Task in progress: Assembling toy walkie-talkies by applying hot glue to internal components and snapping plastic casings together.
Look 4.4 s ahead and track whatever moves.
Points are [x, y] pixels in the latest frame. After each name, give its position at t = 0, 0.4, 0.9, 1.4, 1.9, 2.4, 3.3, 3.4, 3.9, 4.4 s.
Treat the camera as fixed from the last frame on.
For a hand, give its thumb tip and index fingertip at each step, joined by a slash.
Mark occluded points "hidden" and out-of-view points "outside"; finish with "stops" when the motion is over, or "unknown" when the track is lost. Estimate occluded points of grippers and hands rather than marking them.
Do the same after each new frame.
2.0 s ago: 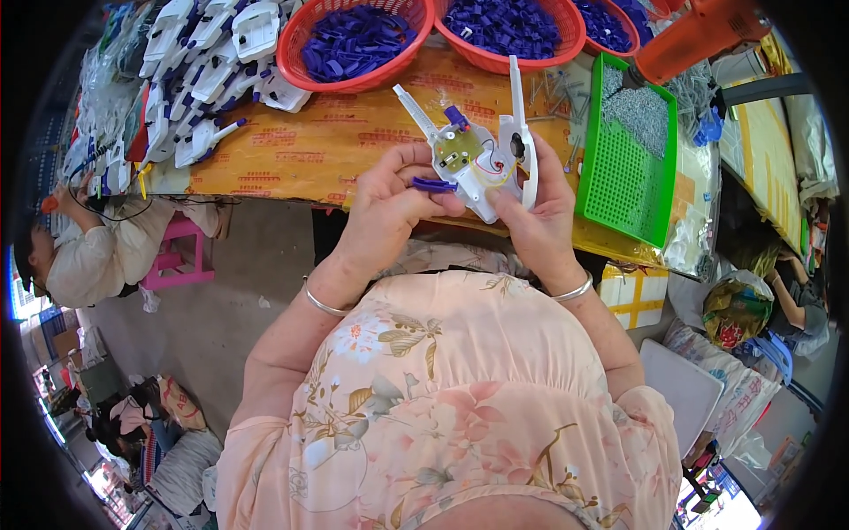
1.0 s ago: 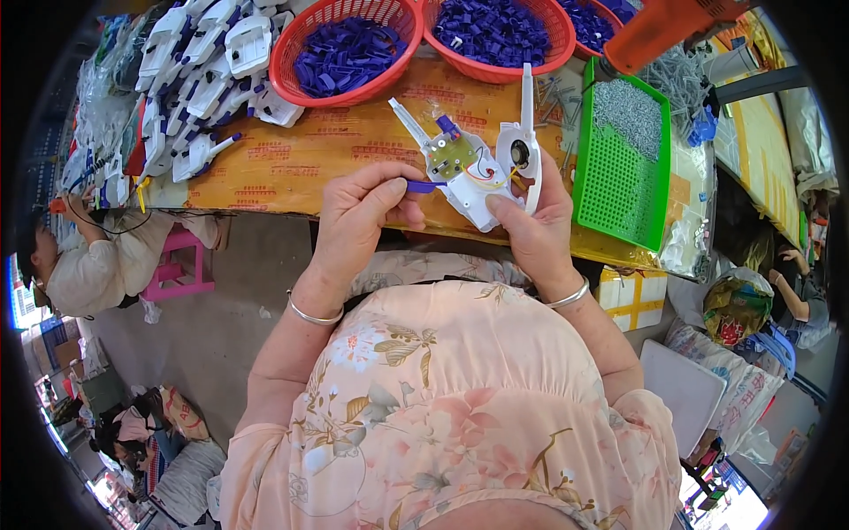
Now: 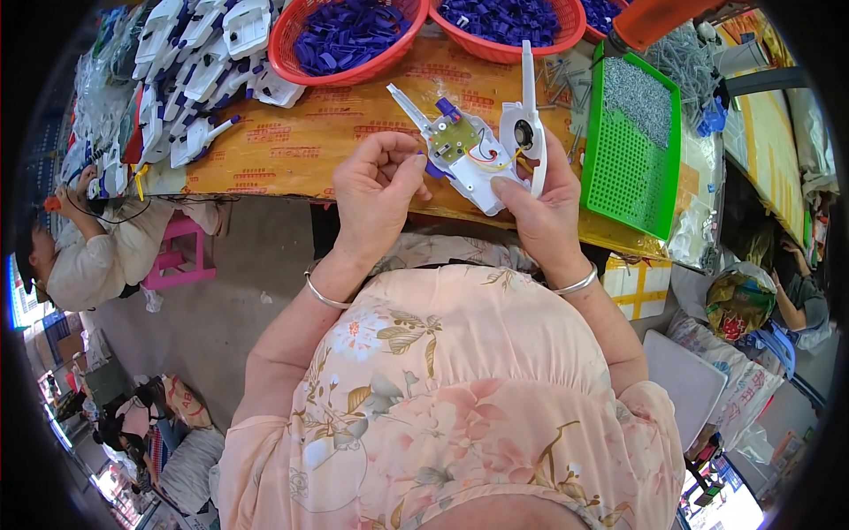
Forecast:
white walkie-talkie body with circuit board: [470, 158] [469, 160] [471, 157] [477, 162] [472, 163] [466, 177] [465, 179] [471, 178] [478, 188] [482, 179]
white front casing with speaker: [527, 135] [526, 134] [533, 132] [544, 135] [542, 135] [527, 138] [503, 170] [523, 157] [503, 143] [468, 161]
purple side button strip: [434, 170] [437, 169] [440, 166] [447, 172] [444, 178] [438, 192] [443, 187] [442, 187] [442, 191] [438, 184]
left hand: [422, 157]/[420, 146] [425, 156]/[425, 152] [435, 159]/[428, 150] [441, 176]/[429, 166] [440, 175]/[430, 164] [460, 204]/[464, 132] [461, 193]/[464, 166] [459, 193]/[464, 166] [465, 204]/[471, 159] [459, 197]/[466, 161]
right hand: [501, 182]/[520, 119] [500, 184]/[519, 121] [504, 180]/[524, 117] [514, 188]/[533, 126] [515, 190]/[533, 126] [511, 194]/[515, 130] [503, 229]/[492, 157] [510, 218]/[505, 141] [522, 170]/[500, 134] [475, 210]/[494, 140]

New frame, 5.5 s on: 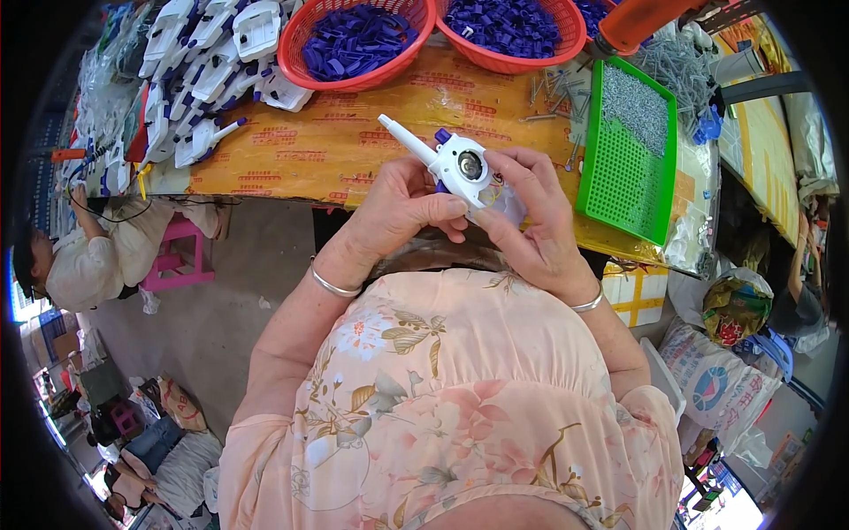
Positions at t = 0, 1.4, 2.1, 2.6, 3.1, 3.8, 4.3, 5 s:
white walkie-talkie body with circuit board: [478, 185] [476, 193] [475, 192] [476, 190] [468, 194] [475, 188] [444, 175] [458, 204]
white front casing with speaker: [468, 170] [465, 184] [462, 184] [463, 182] [460, 192] [457, 177] [414, 190] [451, 216]
left hand: [460, 202]/[467, 171] [458, 225]/[462, 142] unknown
right hand: [481, 220]/[493, 161] [491, 225]/[488, 176] [492, 225]/[483, 176] [491, 223]/[484, 174] [491, 226]/[483, 184] [486, 226]/[497, 164] [492, 215]/[487, 202] [469, 237]/[474, 187]

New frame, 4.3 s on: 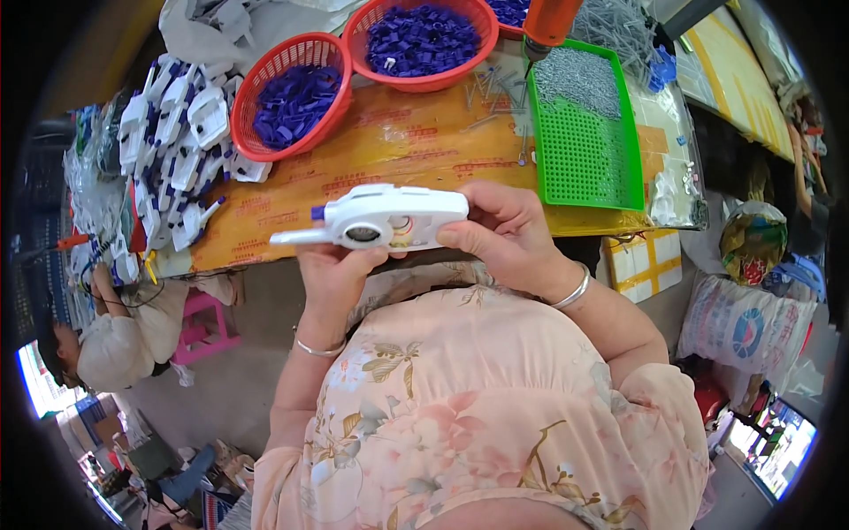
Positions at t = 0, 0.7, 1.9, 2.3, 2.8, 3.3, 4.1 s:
white walkie-talkie body with circuit board: [395, 209] [409, 234] [416, 207] [446, 220] [441, 202] stops
white front casing with speaker: [371, 231] [406, 247] [411, 218] [440, 230] [435, 190] [430, 192] [442, 191]
left hand: [386, 249]/[369, 192] [411, 257]/[415, 226] [380, 217]/[365, 169] [416, 185]/[425, 177] [427, 112]/[434, 121] [423, 125]/[427, 134] [445, 120]/[447, 130]
right hand: [446, 235]/[440, 223] [427, 262]/[417, 215] [430, 229]/[424, 197] [453, 236]/[454, 206] [555, 69]/[556, 61] [493, 12]/[494, 9] [659, 54]/[640, 38]

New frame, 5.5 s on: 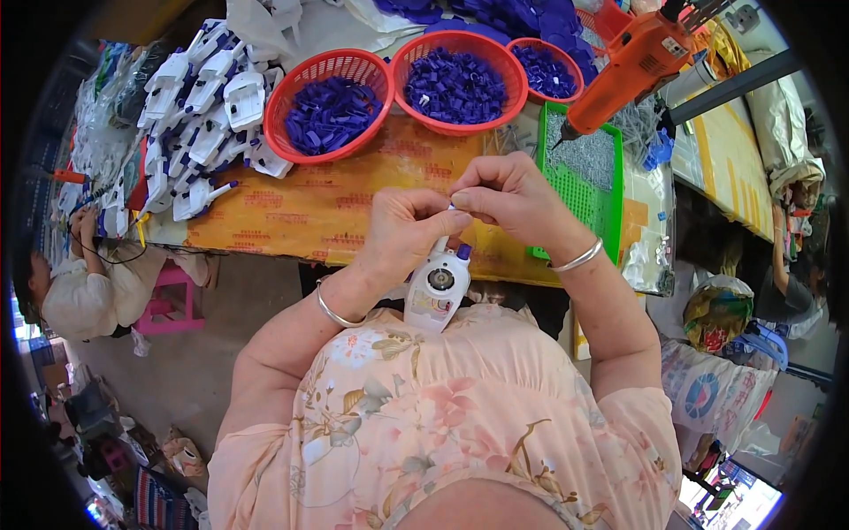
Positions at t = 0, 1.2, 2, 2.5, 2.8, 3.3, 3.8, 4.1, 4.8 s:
white walkie-talkie body with circuit board: [436, 289] [431, 185] [362, 196] [359, 232] [357, 234] [382, 222] [401, 227] [400, 210] [390, 205]
white front casing with speaker: [440, 280] [436, 165] [347, 183] [352, 220] [351, 220] [372, 203] [390, 212] [390, 198] [373, 196]
purple side button strip: hidden [403, 164] hidden hidden hidden hidden [363, 222] [374, 227] hidden
small purple antenna cap: [454, 201] [420, 87] [283, 140] [308, 160] [309, 161] [320, 140] [333, 154] [321, 155] [311, 165]
purple faceplate cover: hidden hidden hidden hidden [445, 14] [407, 191] [407, 191] [422, 205] [403, 208]
left hand: [466, 219]/[466, 222] [431, 239]/[430, 219] [328, 166]/[358, 149] [345, 207]/[365, 190] [346, 208]/[366, 192] [359, 189]/[381, 168] [403, 220]/[402, 177] [376, 206]/[394, 166] [399, 209]/[389, 162]
right hand: [457, 198]/[454, 201] [445, 227]/[433, 206] [436, 48]/[440, 51] [448, 48]/[452, 23] [436, 11]/outside [385, 174]/[367, 151] [405, 208]/[404, 164] [415, 230]/[429, 171] [401, 233]/[412, 181]

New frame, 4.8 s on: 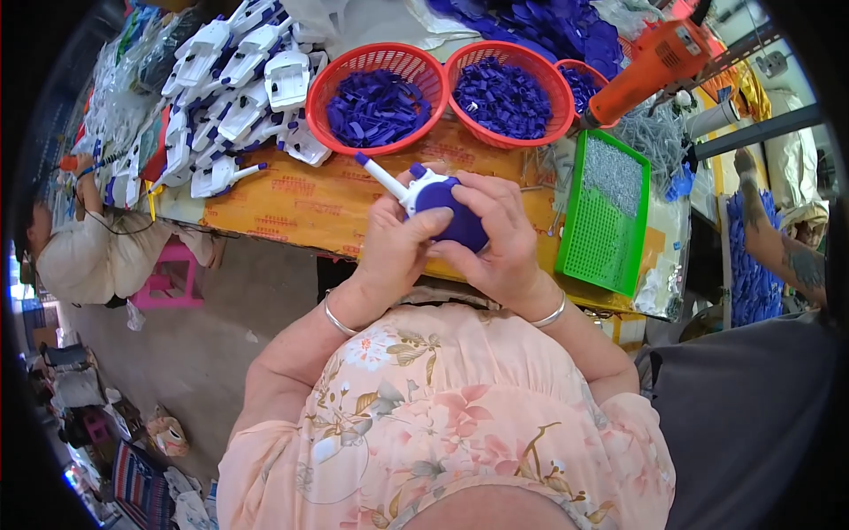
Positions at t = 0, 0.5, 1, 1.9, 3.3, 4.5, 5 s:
white walkie-talkie body with circuit board: [438, 209] [432, 209] [436, 229] [471, 197] [455, 217] [408, 188] [194, 44]
white front casing with speaker: [422, 199] [407, 214] [413, 237] [494, 183] [475, 203] [423, 162] hidden
small purple antenna cap: [361, 159] [318, 198] [322, 219] [550, 129] [540, 155] [455, 96] hidden
purple faceplate cover: [451, 215] [432, 226] [444, 243] [481, 209] [446, 224] [408, 190] hidden
left hand: [448, 215]/[440, 166] [427, 247]/[422, 181] [438, 267]/[433, 201] [458, 244]/[455, 219] [418, 251]/[429, 216] [390, 229]/[397, 195] [210, 41]/[217, 18]
right hand: [444, 239]/[465, 189] [460, 245]/[467, 208] [448, 262]/[461, 213] [507, 201]/[493, 174] [469, 251]/[468, 214] [477, 242]/[472, 199] [476, 252]/[477, 238]

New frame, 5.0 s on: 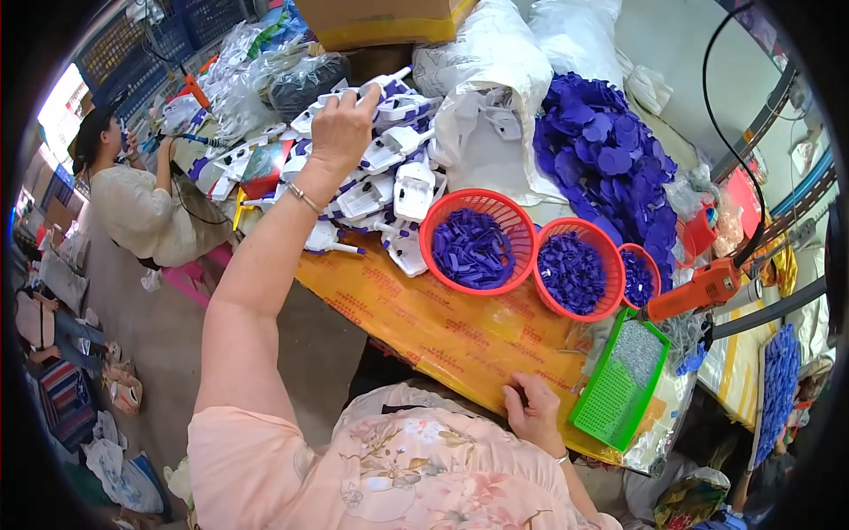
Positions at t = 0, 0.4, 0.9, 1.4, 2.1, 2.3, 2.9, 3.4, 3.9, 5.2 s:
white walkie-talkie body with circuit board: [348, 103] [364, 98] hidden hidden hidden hidden hidden hidden hidden hidden
white walkie-talkie body with circuit board: hidden hidden hidden hidden hidden [474, 129] [524, 126] [607, 111] [477, 334] [460, 373]
white front casing with speaker: hidden hidden hidden hidden hidden [480, 157] [516, 173] [570, 216] [523, 371] [511, 377]
left hand: [361, 109]/[376, 92] [368, 100]/[379, 86] [490, 164]/[480, 161] [474, 120]/[471, 95] [489, 116]/[491, 101] [482, 113]/[489, 108] [501, 116]/[509, 117] [598, 78]/[608, 80] [463, 315]/[471, 314] [454, 355]/[467, 341]
right hand: [509, 389]/[515, 378] [509, 388]/[514, 380] [509, 389]/[513, 379] [506, 393]/[510, 383] [505, 391]/[509, 381] [506, 390]/[510, 381] [509, 384]/[513, 372] [515, 381]/[520, 370] [552, 387]/[557, 381] [511, 353]/[510, 352]

